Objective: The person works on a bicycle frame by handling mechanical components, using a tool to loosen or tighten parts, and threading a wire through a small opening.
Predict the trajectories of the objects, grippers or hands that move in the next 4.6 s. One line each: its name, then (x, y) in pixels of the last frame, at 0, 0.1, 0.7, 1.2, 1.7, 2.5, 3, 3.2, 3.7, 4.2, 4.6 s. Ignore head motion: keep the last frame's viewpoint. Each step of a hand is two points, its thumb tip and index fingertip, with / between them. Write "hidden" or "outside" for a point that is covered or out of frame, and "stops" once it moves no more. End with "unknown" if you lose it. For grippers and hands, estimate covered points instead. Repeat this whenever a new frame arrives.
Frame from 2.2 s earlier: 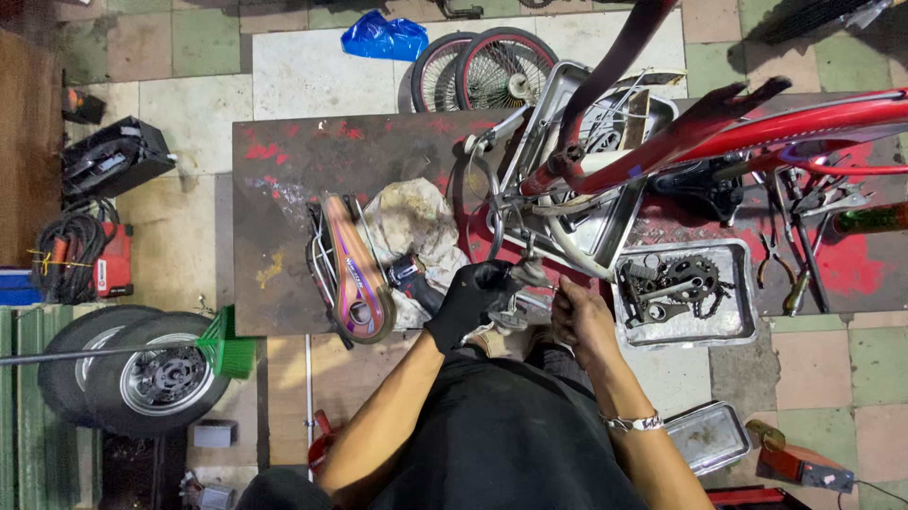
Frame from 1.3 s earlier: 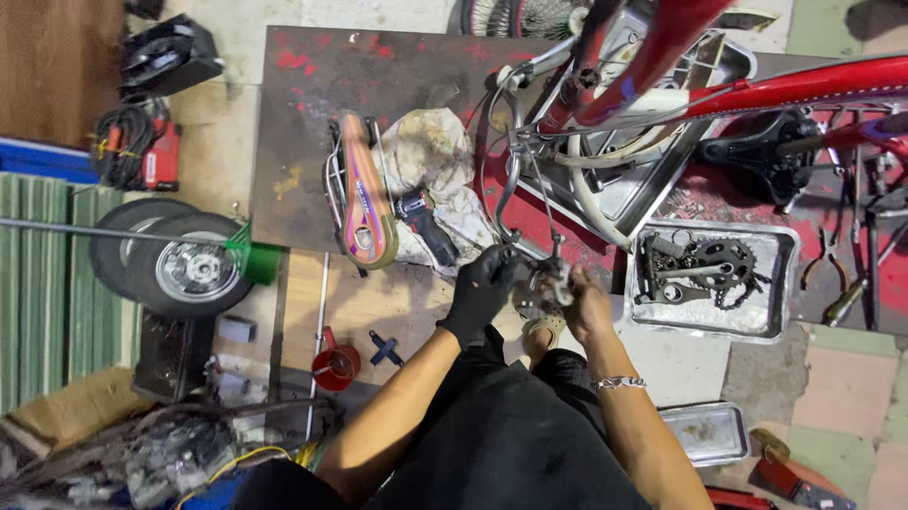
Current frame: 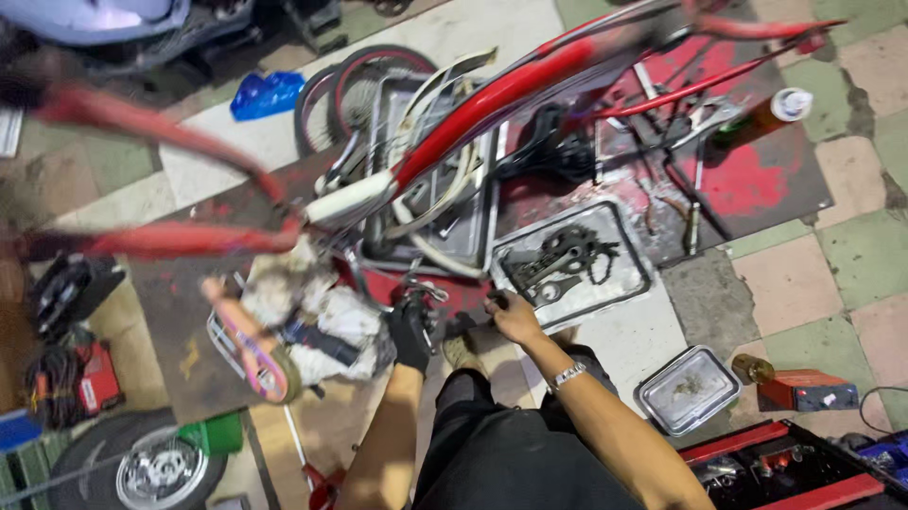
silver brake caliper: (420, 300) (423, 303) hidden hidden hidden hidden hidden hidden (431, 283) (417, 341) (386, 350)
black T-handle socket wrench: hidden hidden hidden hidden hidden (661, 198) (585, 309) (555, 323) (525, 328) (490, 333) (473, 351)
left hand: (414, 298)/(417, 301) (423, 292)/(425, 301) (634, 207)/(624, 209) (642, 152)/(632, 163) (620, 160)/(608, 171) (669, 254)/(655, 254) (455, 321)/(444, 316) (425, 309)/(410, 302) (442, 274)/(441, 271) (395, 308)/(414, 319) (378, 348)/(388, 346)
right hand: (486, 301)/(490, 298) (516, 294)/(517, 299) (679, 228)/(686, 216) (693, 238)/(689, 241) (694, 225)/(693, 229) (666, 267)/(652, 249) (620, 332)/(619, 350) (588, 342)/(584, 359) (552, 353)/(540, 367) (491, 354)/(482, 365) (495, 380)/(481, 389)

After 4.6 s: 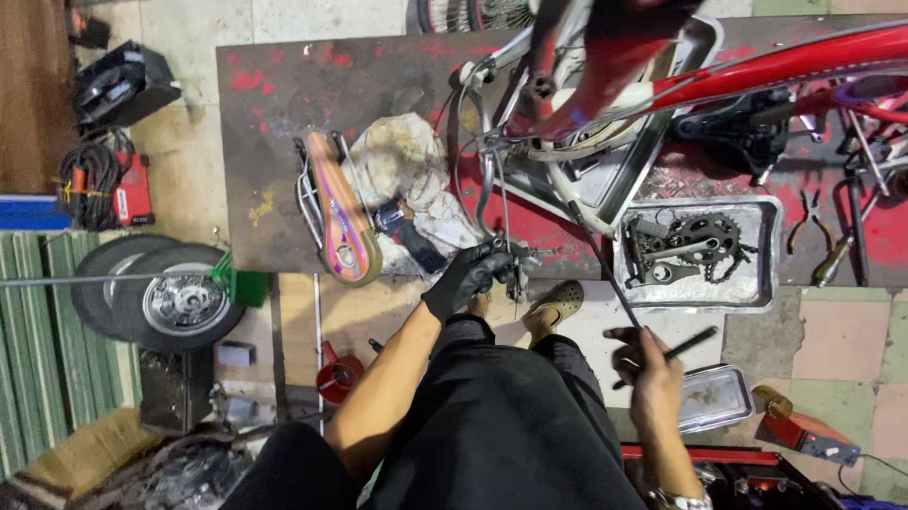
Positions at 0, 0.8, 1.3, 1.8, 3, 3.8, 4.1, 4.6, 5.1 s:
silver brake caliper: (511, 264) (456, 289) (453, 289) (451, 287) (492, 295) (471, 290) (473, 303) (464, 316) (481, 314)
black T-handle socket wrench: (620, 295) (608, 316) (612, 310) (612, 311) (546, 260) (601, 359) (600, 367) (568, 356) (557, 281)
left hand: (503, 259)/(511, 260) (475, 247)/(486, 256) (476, 245)/(488, 259) (494, 254)/(498, 259) (484, 288)/(501, 286) (488, 294)/(497, 287) (494, 298)/(500, 290) (480, 294)/(484, 287) (470, 302)/(480, 297)
right hand: (645, 331)/(615, 334) (690, 341)/(668, 366) (708, 337)/(688, 361) (705, 341)/(688, 363) (544, 302)/(544, 293) (677, 419)/(657, 428) (676, 421)/(656, 436) (624, 424)/(617, 409) (590, 336)/(578, 317)

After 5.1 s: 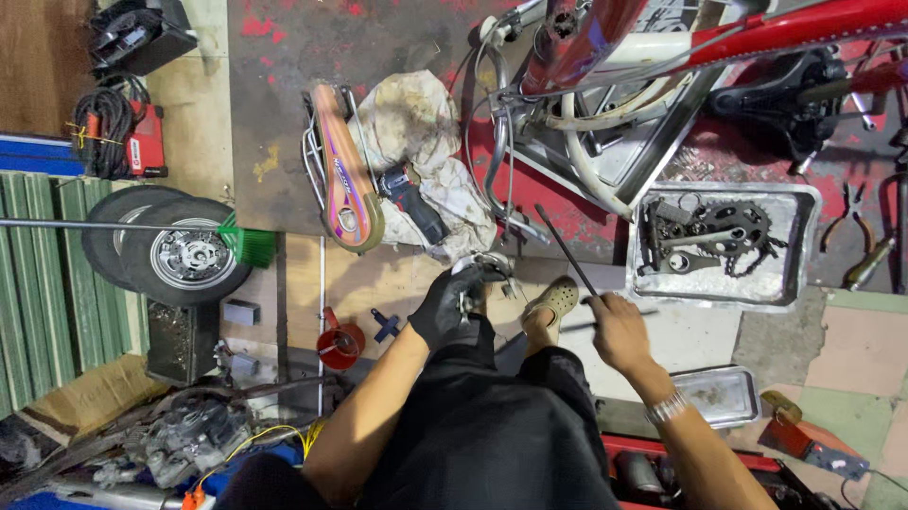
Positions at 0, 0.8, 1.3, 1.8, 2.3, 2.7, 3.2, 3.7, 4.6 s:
silver brake caliper: (484, 269) (492, 269) (429, 285) (412, 313) (494, 325) (681, 268) (775, 303) (775, 303) hidden
black T-handle socket wrench: (570, 259) (532, 211) stops
small silver spanner: hidden hidden hidden hidden hidden hidden (575, 284) (530, 289) (684, 389)
grey brake cable: (511, 184) (505, 185) (491, 176) (521, 138) hidden hidden hidden hidden hidden
left hand: (477, 274)/(487, 270) (468, 266)/(474, 266) (464, 279)/(474, 267) (441, 297)/(454, 292) (467, 279)/(479, 278) (633, 261)/(637, 256) (602, 239)/(603, 261) (530, 261)/(538, 272) (607, 358)/(600, 354)
right hand: (601, 320)/(589, 299) (525, 246)/(523, 245) (492, 221)/(496, 223) (532, 163)/(545, 168) (511, 321)/(525, 287) (609, 356)/(614, 342) (603, 334)/(607, 322) (526, 294)/(525, 305) (667, 387)/(663, 379)

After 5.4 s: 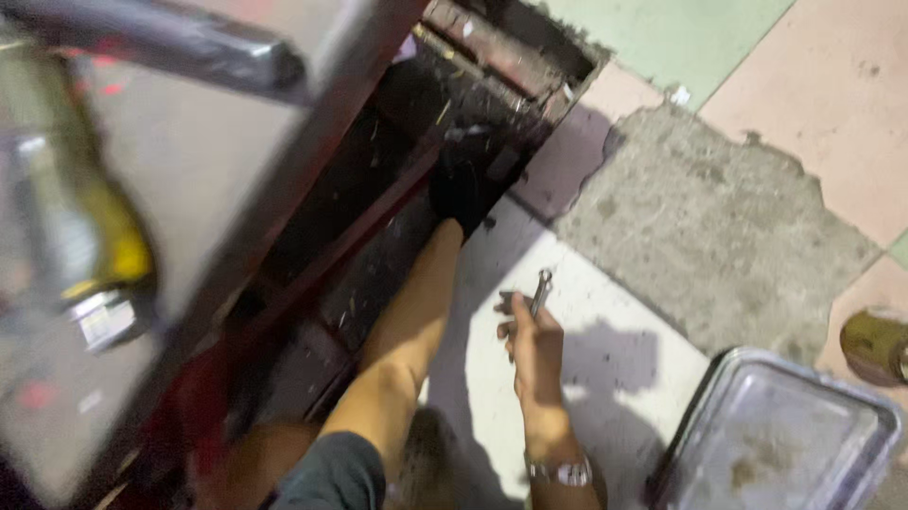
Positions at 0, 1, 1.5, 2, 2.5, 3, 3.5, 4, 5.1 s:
silver brake caliper: hidden outside (218, 434) (218, 434) hidden hidden hidden hidden hidden
small silver spanner: (541, 293) outside outside (287, 164) (244, 332) (156, 478) (227, 458) (224, 424) (200, 448)
metal brake lever: hidden hidden hidden hidden hidden hidden (212, 454) (170, 471) (163, 478)
left hand: (489, 138)/(495, 154) outside (218, 480)/(223, 436) (164, 503)/outside outside outside (183, 444)/(199, 430) (154, 455)/(171, 446) (154, 472)/(163, 456)
right hand: (517, 299)/(501, 299) outside outside (287, 158)/(315, 167) (206, 353)/(221, 271) (165, 508)/(190, 484) (226, 479)/(219, 429) (232, 452)/(225, 410) (210, 464)/(188, 431)

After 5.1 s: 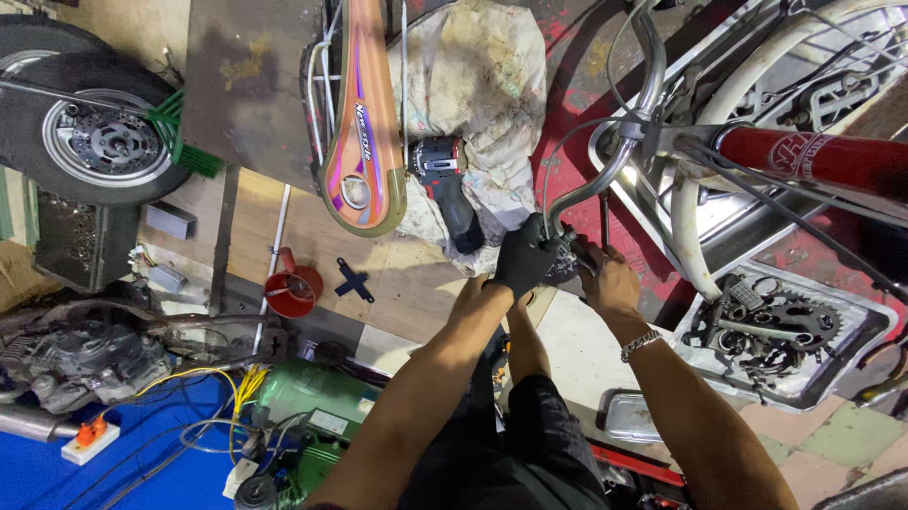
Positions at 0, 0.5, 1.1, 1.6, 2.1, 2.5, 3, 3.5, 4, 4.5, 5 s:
left hand: (560, 238)/(546, 225) (572, 253)/(559, 247) (576, 245)/(560, 238) (574, 246)/(565, 236) (569, 250)/(570, 244) (572, 251)/(569, 248) (581, 259)/(578, 257) (575, 254)/(571, 251) (551, 251)/(558, 240) (559, 246)/(556, 228) (569, 250)/(561, 245)

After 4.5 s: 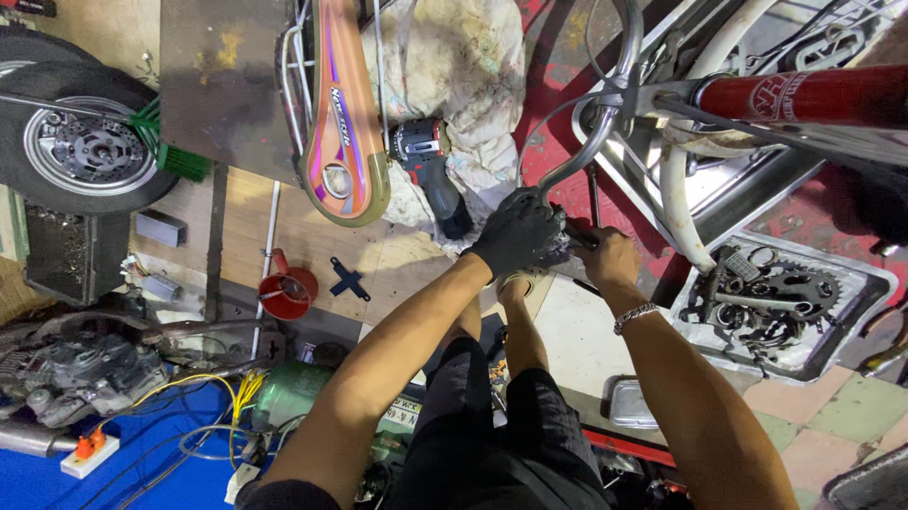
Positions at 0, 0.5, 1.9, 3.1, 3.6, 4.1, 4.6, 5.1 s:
grey brake cable: (531, 137) (531, 137) (531, 137) (531, 137) (490, 225) (491, 170) (521, 104) (489, 142)
metal brake lever: (558, 229) (561, 230) (554, 233) (520, 252) (532, 264) (427, 264) (454, 245) (426, 273)
left hand: (557, 235)/(553, 216) (567, 239)/(559, 234) (545, 246)/(540, 245) (515, 268)/(502, 258) (545, 255)/(525, 254) (415, 266)/(411, 259) (445, 288)/(436, 285) (420, 297)/(425, 296)
right hand: (575, 253)/(591, 233) (573, 248)/(588, 235) (560, 252)/(565, 229) (540, 257)/(523, 260) (528, 245)/(510, 255) (464, 199)/(475, 180) (466, 134)/(484, 122) (438, 168)/(441, 166)

